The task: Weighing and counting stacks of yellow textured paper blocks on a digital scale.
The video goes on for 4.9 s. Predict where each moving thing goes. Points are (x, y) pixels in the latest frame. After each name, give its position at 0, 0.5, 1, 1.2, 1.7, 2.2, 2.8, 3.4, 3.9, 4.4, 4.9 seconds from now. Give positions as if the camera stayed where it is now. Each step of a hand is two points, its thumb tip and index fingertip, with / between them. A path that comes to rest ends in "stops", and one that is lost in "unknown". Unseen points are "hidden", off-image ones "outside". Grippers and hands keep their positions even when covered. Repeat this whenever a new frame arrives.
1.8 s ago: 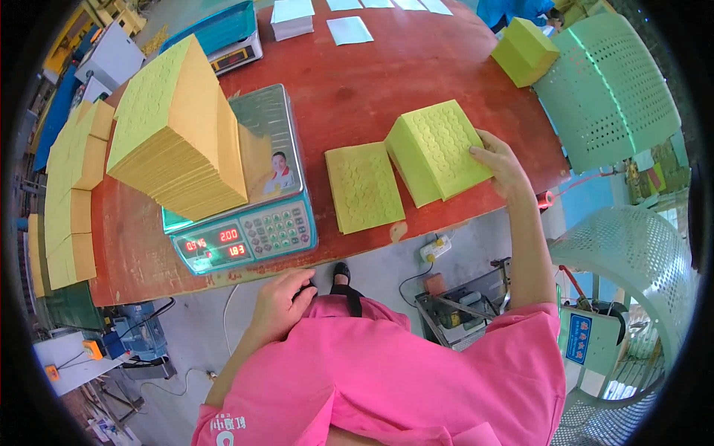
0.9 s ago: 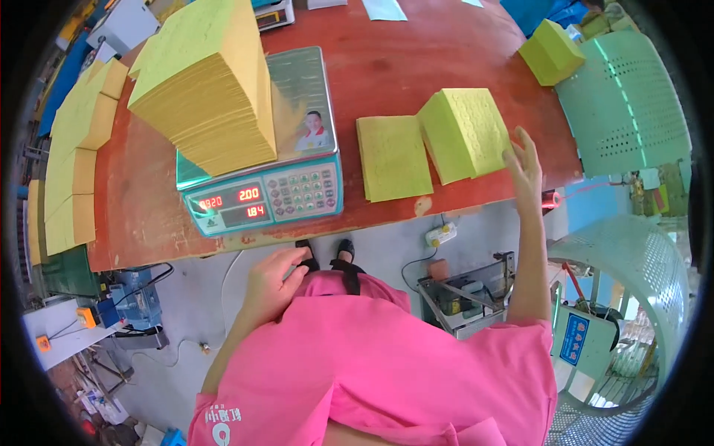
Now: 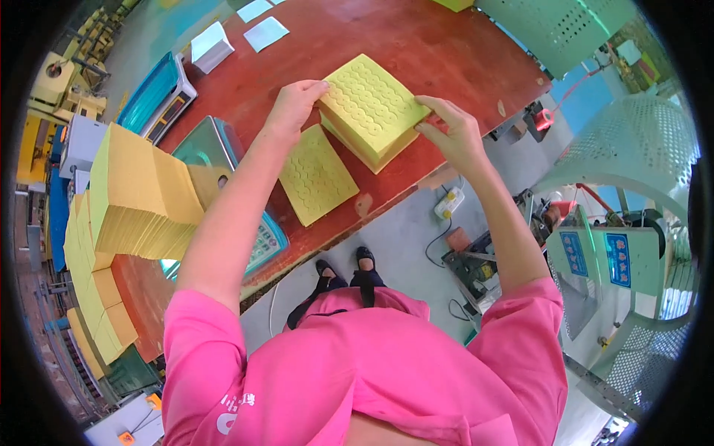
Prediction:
bundle of embossed yellow sheets: hidden hidden hidden hidden (355, 106) (339, 95) (304, 163) (317, 162) (300, 173) stops
left hand: (325, 85)/(331, 88) (316, 93)/(301, 82) (258, 300)/(265, 294) (278, 278)/(289, 273) (320, 126)/(324, 123) (313, 127)/(305, 111) (288, 192)/(271, 172) (335, 212)/(305, 183) (229, 264)/(199, 245) (111, 223)/(103, 207) (98, 225)/(96, 216)
right hand: (420, 128)/(420, 101) (425, 129)/(426, 99) (445, 103)/(446, 88) (434, 76)/(432, 82) (399, 104)/(395, 108) (390, 96)/(389, 88) (343, 164)/(344, 151) (357, 169)/(358, 154) (359, 183)/(356, 160) (302, 254)/(291, 240) (292, 266)/(283, 254)

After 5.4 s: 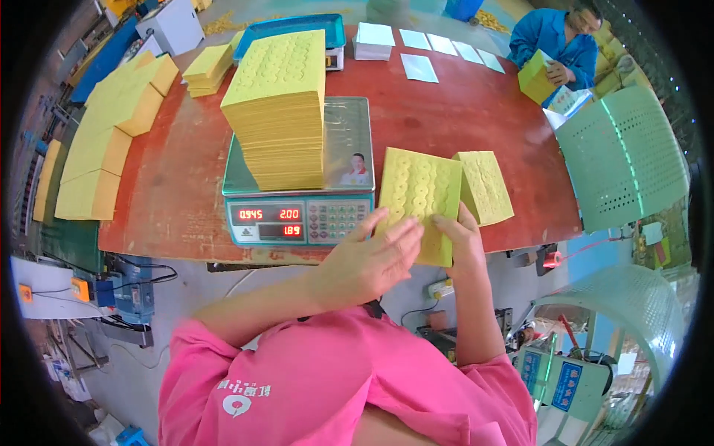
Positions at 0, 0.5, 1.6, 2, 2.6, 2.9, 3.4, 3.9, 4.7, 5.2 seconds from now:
few loose yellow sheets: hidden hidden hidden hidden hidden hidden (425, 198) (420, 234) (273, 44) (279, 62)
left hand: (402, 274)/(416, 247) (401, 252)/(387, 216) (406, 250)/(394, 214) (402, 243)/(402, 208) (396, 238)/(400, 207) (411, 241)/(412, 219) (412, 233)/(412, 229) (405, 265)/(405, 245) (245, 46)/(243, 61) (254, 63)/(248, 77)
right hand: (437, 217)/(436, 192) (435, 199)/(434, 176) (407, 166)/(412, 158) (408, 161)/(414, 160) (403, 168)/(410, 163) (433, 168)/(439, 151) (458, 259)/(457, 251) (435, 258)/(432, 246) (315, 55)/(330, 29) (320, 73)/(335, 41)

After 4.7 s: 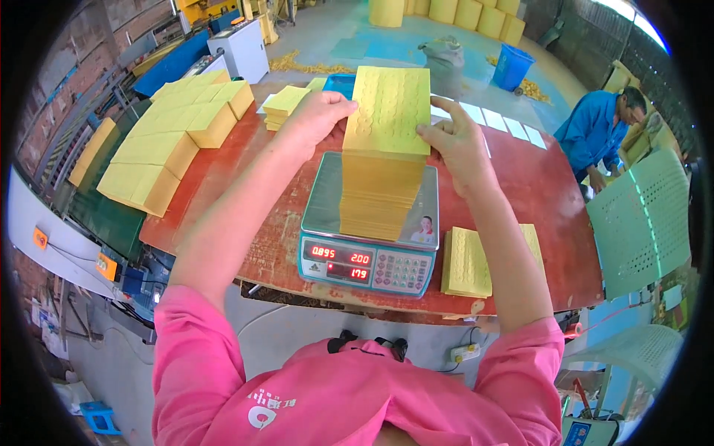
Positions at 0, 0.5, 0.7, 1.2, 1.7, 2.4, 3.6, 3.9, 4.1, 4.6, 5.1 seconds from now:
tall yellow paper stack: (383, 173) (383, 173) (383, 173) (383, 173) (383, 173) (383, 173) (383, 173) (370, 175) (375, 188) (374, 195) (570, 171)
few loose yellow sheets: (388, 109) (385, 124) (385, 129) (386, 137) (386, 137) (386, 137) hidden hidden hidden hidden hidden
left hand: (359, 102)/(354, 115) (358, 118)/(350, 129) (358, 122)/(347, 135) (288, 157)/(293, 167) (261, 218)/(264, 228) (271, 226)/(273, 236) (326, 107)/(328, 114) (361, 133)/(359, 146) (353, 158)/(355, 169) (319, 149)/(331, 155) (523, 141)/(518, 145)
right hand: (420, 128)/(428, 105) (416, 142)/(428, 116) (417, 147)/(426, 124) (467, 178)/(467, 160) (449, 225)/(444, 211) (433, 253)/(431, 240) (443, 188)/(431, 178) (406, 171)/(397, 165) (417, 225)/(423, 207) (368, 252)/(355, 252) (566, 208)/(551, 202)

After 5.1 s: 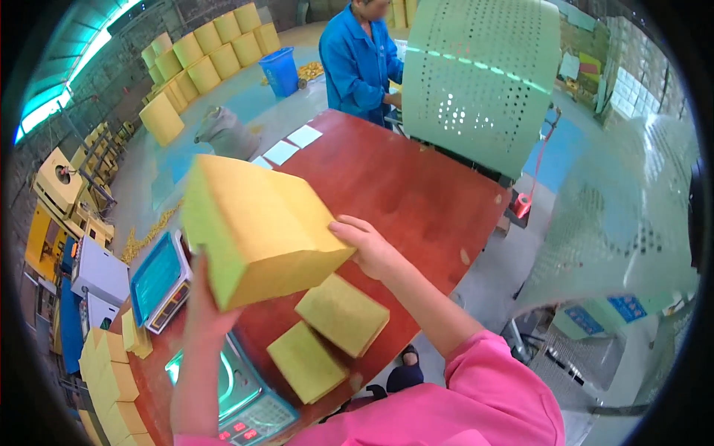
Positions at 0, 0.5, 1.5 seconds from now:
tall yellow paper stack: (259, 229) (373, 150) (369, 111)
left hand: (204, 255)/(223, 241) (353, 148)/(360, 161) (302, 277)/(316, 268)
right hand: (334, 224)/(324, 225) (403, 177)/(397, 182) (445, 198)/(439, 192)

